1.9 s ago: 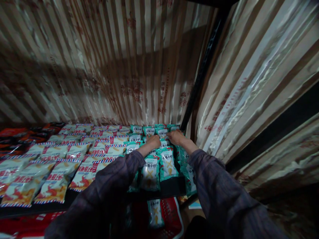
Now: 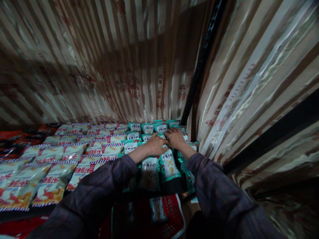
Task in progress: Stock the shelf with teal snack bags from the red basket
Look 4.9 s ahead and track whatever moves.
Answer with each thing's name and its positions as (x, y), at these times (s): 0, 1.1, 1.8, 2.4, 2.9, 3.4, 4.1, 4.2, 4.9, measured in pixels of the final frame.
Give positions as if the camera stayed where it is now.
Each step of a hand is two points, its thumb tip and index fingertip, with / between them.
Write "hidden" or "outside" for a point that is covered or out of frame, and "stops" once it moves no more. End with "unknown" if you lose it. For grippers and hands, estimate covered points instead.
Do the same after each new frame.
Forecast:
teal snack bag: (168, 164) (169, 157) (168, 158) (167, 159) (165, 162) stops
left hand: (167, 149)/(167, 146) (162, 141)/(163, 141) (162, 141)/(162, 142) (161, 151)/(164, 143) (175, 181)/(175, 164) (170, 179)/(171, 163) (150, 177)/(147, 162) (149, 176)/(146, 161) (149, 171)/(146, 158)
right hand: (163, 141)/(164, 134) (169, 145)/(168, 144) (162, 152)/(164, 144) (168, 148)/(165, 141) (167, 169)/(167, 159) (170, 170)/(169, 158) (154, 168)/(158, 155) (154, 168)/(159, 156) (152, 165)/(157, 154)

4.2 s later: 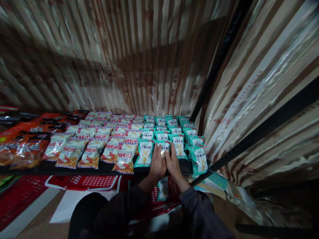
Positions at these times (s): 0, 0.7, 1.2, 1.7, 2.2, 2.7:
left hand: (163, 157)/(160, 146) (162, 154)/(159, 144) (162, 153)/(157, 143) (163, 154)/(158, 143) (163, 164)/(162, 151) (163, 165)/(163, 153)
right hand: (167, 150)/(170, 143) (166, 148)/(168, 141) (165, 149)/(169, 141) (166, 150)/(171, 141) (174, 154)/(174, 145) (176, 156)/(176, 147)

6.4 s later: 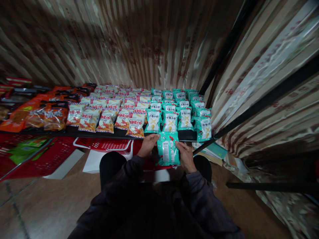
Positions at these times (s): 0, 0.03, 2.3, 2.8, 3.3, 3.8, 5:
teal snack bag: (168, 149) (168, 149) (174, 133) (174, 133) (177, 136) (181, 137) (179, 147)
left hand: (162, 134)/(159, 140) (162, 134)/(160, 140) (171, 133)/(168, 136) (173, 136)/(171, 137) (178, 140)/(176, 138) (173, 139)/(173, 137) (180, 129)/(178, 135)
right hand: (175, 143)/(172, 143) (175, 142)/(173, 143) (183, 144)/(188, 135) (183, 148)/(179, 136) (173, 154)/(180, 136) (187, 146)/(187, 138) (190, 134)/(186, 133)

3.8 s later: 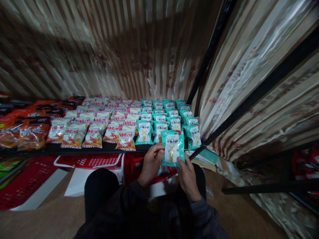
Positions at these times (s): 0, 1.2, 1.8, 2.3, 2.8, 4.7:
teal snack bag: (172, 148) (171, 159) (176, 151) (172, 140) (174, 146) (178, 131)
left hand: (164, 150)/(164, 148) (170, 140)/(169, 146) (169, 155)/(170, 157) (168, 146)/(168, 147) (171, 156)/(171, 155) unknown
right hand: (178, 157)/(178, 148) (180, 144)/(177, 143) (185, 138)/(184, 138) (184, 143)/(179, 142) (182, 160)/(180, 154) (179, 149)/(179, 139)

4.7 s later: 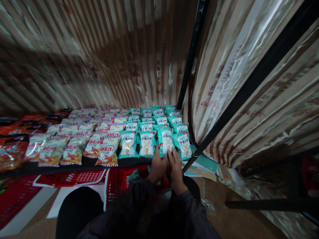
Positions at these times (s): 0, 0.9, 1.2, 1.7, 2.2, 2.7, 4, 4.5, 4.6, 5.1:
right hand: (168, 161)/(168, 150) (166, 158)/(164, 149) (167, 159)/(166, 149) (167, 159)/(166, 148) (164, 156)/(165, 145) (164, 155)/(165, 145) unknown

